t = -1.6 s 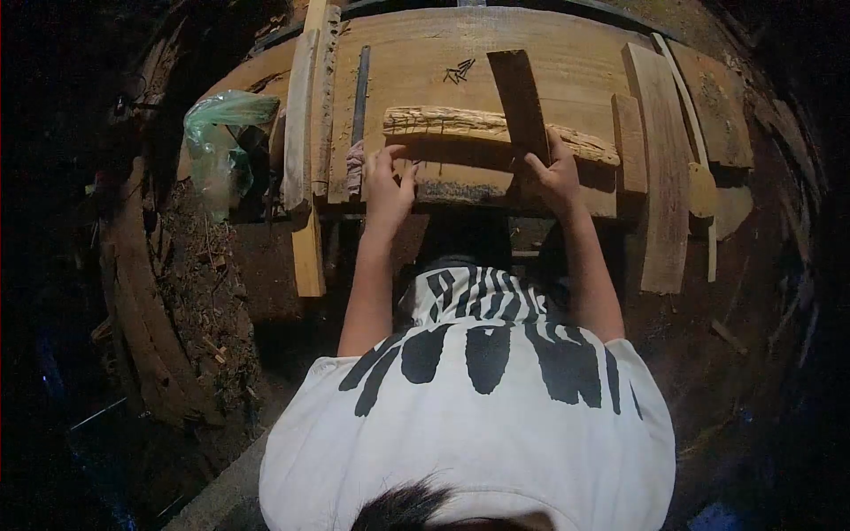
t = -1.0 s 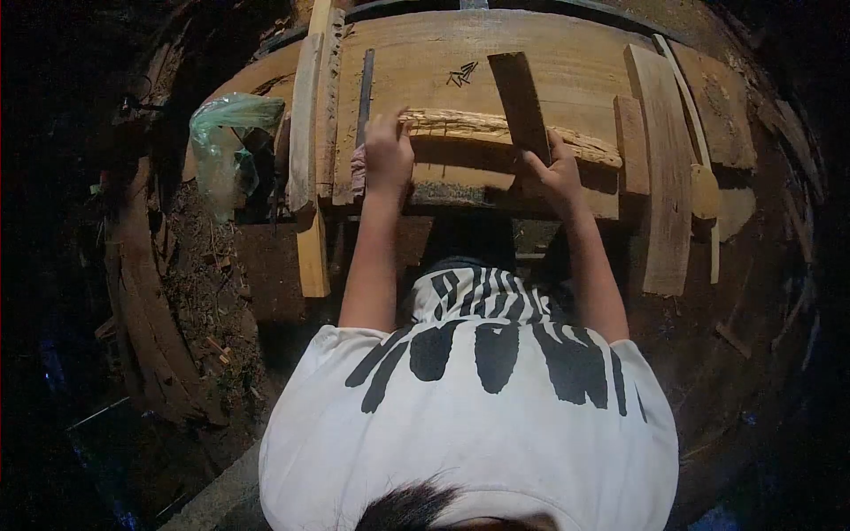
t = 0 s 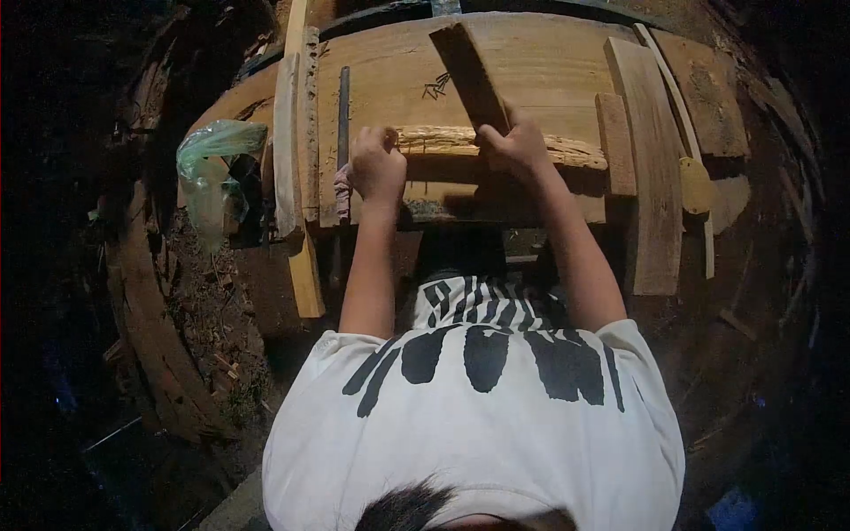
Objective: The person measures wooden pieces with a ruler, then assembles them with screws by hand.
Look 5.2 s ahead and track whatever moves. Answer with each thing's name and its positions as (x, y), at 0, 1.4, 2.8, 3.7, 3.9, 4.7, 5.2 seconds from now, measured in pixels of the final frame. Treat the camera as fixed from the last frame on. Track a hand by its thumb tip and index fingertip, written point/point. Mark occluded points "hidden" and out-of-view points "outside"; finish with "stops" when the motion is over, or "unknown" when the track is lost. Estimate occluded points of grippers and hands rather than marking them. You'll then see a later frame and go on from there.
flat brown wooden stick: (471, 85) (477, 82) (481, 83) (455, 134) (457, 148) (448, 156) (450, 158)
rough splintered pale wood piece: (473, 141) (472, 141) (478, 144) (488, 145) (489, 146) (485, 153) (486, 152)
left hand: (388, 147)/(391, 138) (378, 146)/(375, 139) (431, 140)/(431, 123) (429, 136)/(414, 115) (431, 139)/(412, 122) (429, 151)/(406, 131) (423, 144)/(411, 131)
right hand: (482, 126)/(485, 107) (484, 121)/(490, 101) (487, 125)/(489, 106) (482, 197)/(487, 153) (483, 203)/(489, 157) (478, 215)/(481, 164) (479, 213)/(482, 163)

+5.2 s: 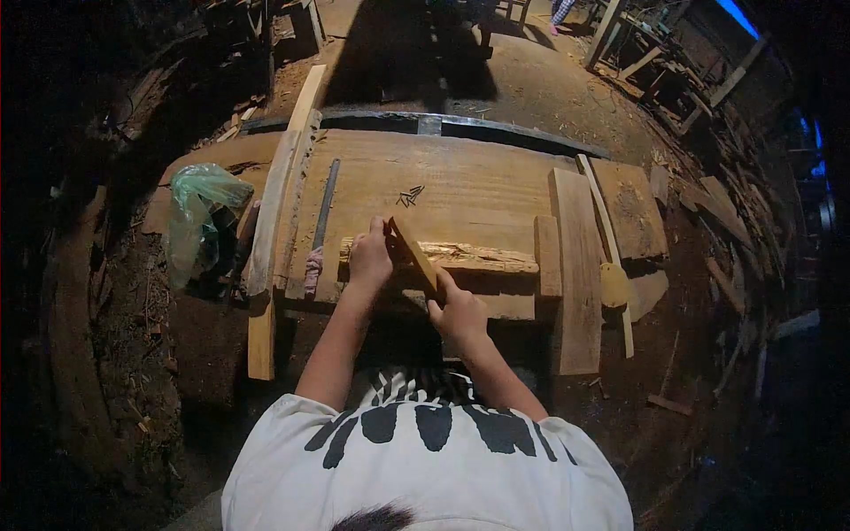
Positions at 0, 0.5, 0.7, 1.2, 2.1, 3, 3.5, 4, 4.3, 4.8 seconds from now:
flat brown wooden stick: (416, 256) (418, 258) (420, 256) (423, 260) (419, 258) (519, 237) (505, 203) stops
left hand: (394, 242)/(387, 229) (393, 246)/(385, 232) (396, 244)/(383, 232) (394, 245)/(384, 232) (397, 247)/(386, 232) (401, 251)/(404, 243) (403, 258)/(413, 242) (406, 254)/(412, 244) (399, 251)/(400, 245) (401, 249)/(400, 246)
right hand: (432, 305)/(441, 263) (430, 304)/(439, 265) (430, 307)/(438, 268) (427, 307)/(441, 270) (431, 306)/(440, 270) (497, 264)/(498, 261) (488, 224)/(481, 239) (488, 222)/(487, 236) (487, 223)/(484, 236) (487, 222)/(492, 233)

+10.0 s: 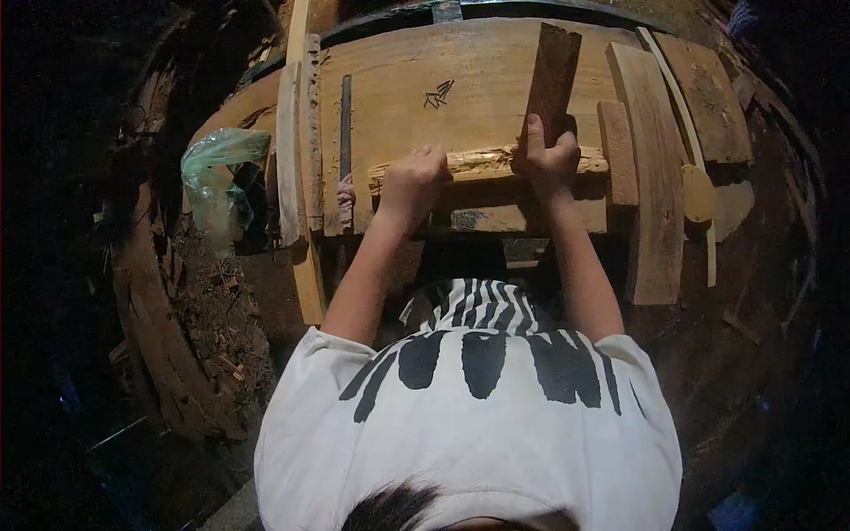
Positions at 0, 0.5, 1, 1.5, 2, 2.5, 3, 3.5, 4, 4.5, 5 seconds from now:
flat brown wooden stick: (551, 89) (549, 90) (551, 92) (552, 94) (550, 95) (552, 94) (550, 93) (499, 171) (473, 176) (459, 167) (461, 172)
rough splintered pale wood piece: (487, 163) (487, 164) (490, 161) (493, 162) (492, 163) (493, 163) (485, 169) (464, 183) stops
right hand: (528, 120)/(534, 138) (527, 120)/(531, 141) (532, 119)/(538, 142) (531, 122)/(538, 143) (527, 123)/(532, 143) (527, 125)/(534, 144) (528, 122)/(535, 135) (512, 222)/(519, 194) (489, 234)/(498, 202) (477, 222)/(487, 191) (480, 224)/(492, 198)

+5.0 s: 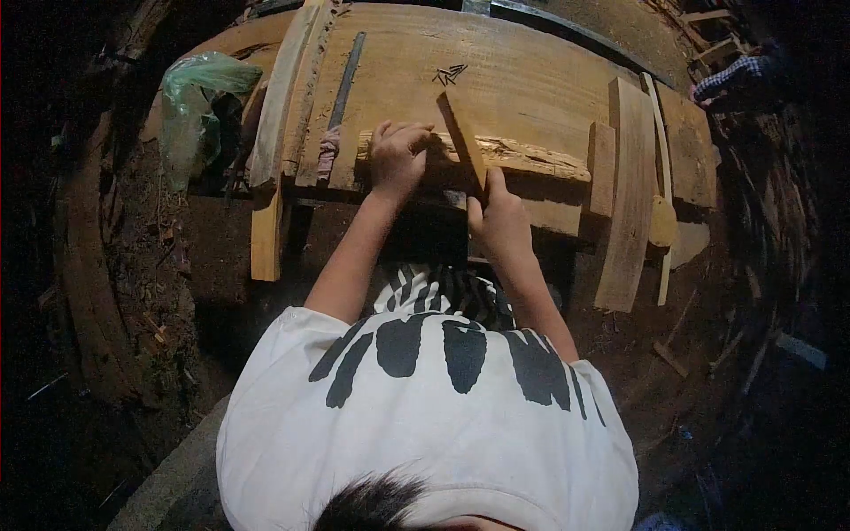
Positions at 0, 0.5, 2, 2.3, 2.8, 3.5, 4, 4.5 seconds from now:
flat brown wooden stick: (464, 146) (461, 149) (466, 164) (463, 164) (451, 151) (515, 154) (537, 183) (531, 191)
small dark screw: hidden hidden hidden hidden hidden hidden (432, 78) (445, 133)
left hand: (429, 145)/(428, 136) (427, 144)/(428, 136) (429, 145)/(430, 137) (429, 146)/(431, 139) (433, 146)/(430, 139) (439, 119)/(430, 113) (435, 78)/(424, 77) (446, 128)/(450, 121)
right hand: (470, 200)/(487, 178) (471, 202)/(487, 177) (473, 216)/(489, 192) (469, 218)/(485, 192) (461, 212)/(477, 181) (506, 206)/(518, 182) (528, 220)/(537, 208) (522, 231)/(529, 221)

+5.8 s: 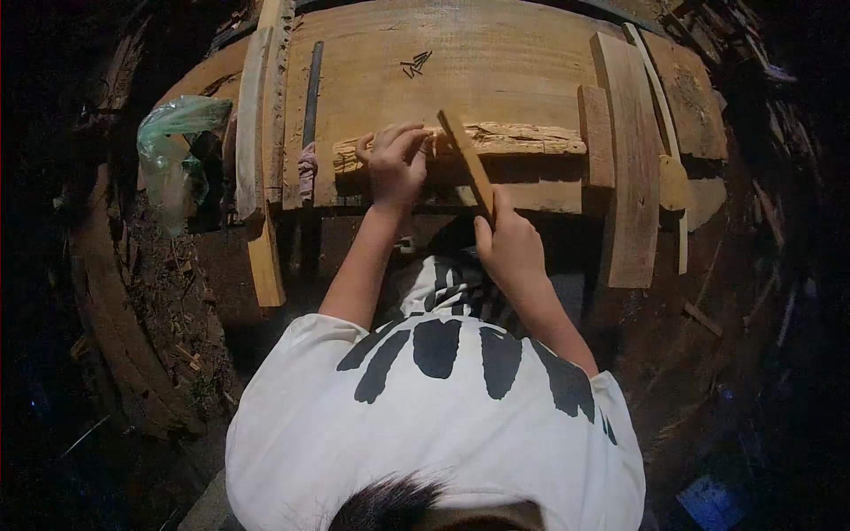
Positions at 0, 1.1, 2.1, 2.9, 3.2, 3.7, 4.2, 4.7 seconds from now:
flat brown wooden stick: (467, 163) (479, 171) (477, 169) (457, 157) (453, 156) (470, 164) (477, 159) (487, 164)
left hand: (429, 143)/(426, 136) (433, 143)/(428, 142) (425, 157)/(427, 138) (426, 145)/(425, 138) (426, 143)/(426, 139) (427, 140)/(424, 132) (408, 66)/(401, 64) (421, 76)/(420, 72)
right hand: (479, 222)/(496, 187) (479, 233)/(499, 206) (477, 227)/(495, 203) (465, 220)/(483, 186) (463, 218)/(478, 184) (478, 219)/(494, 190) (480, 218)/(495, 188) (491, 219)/(507, 196)

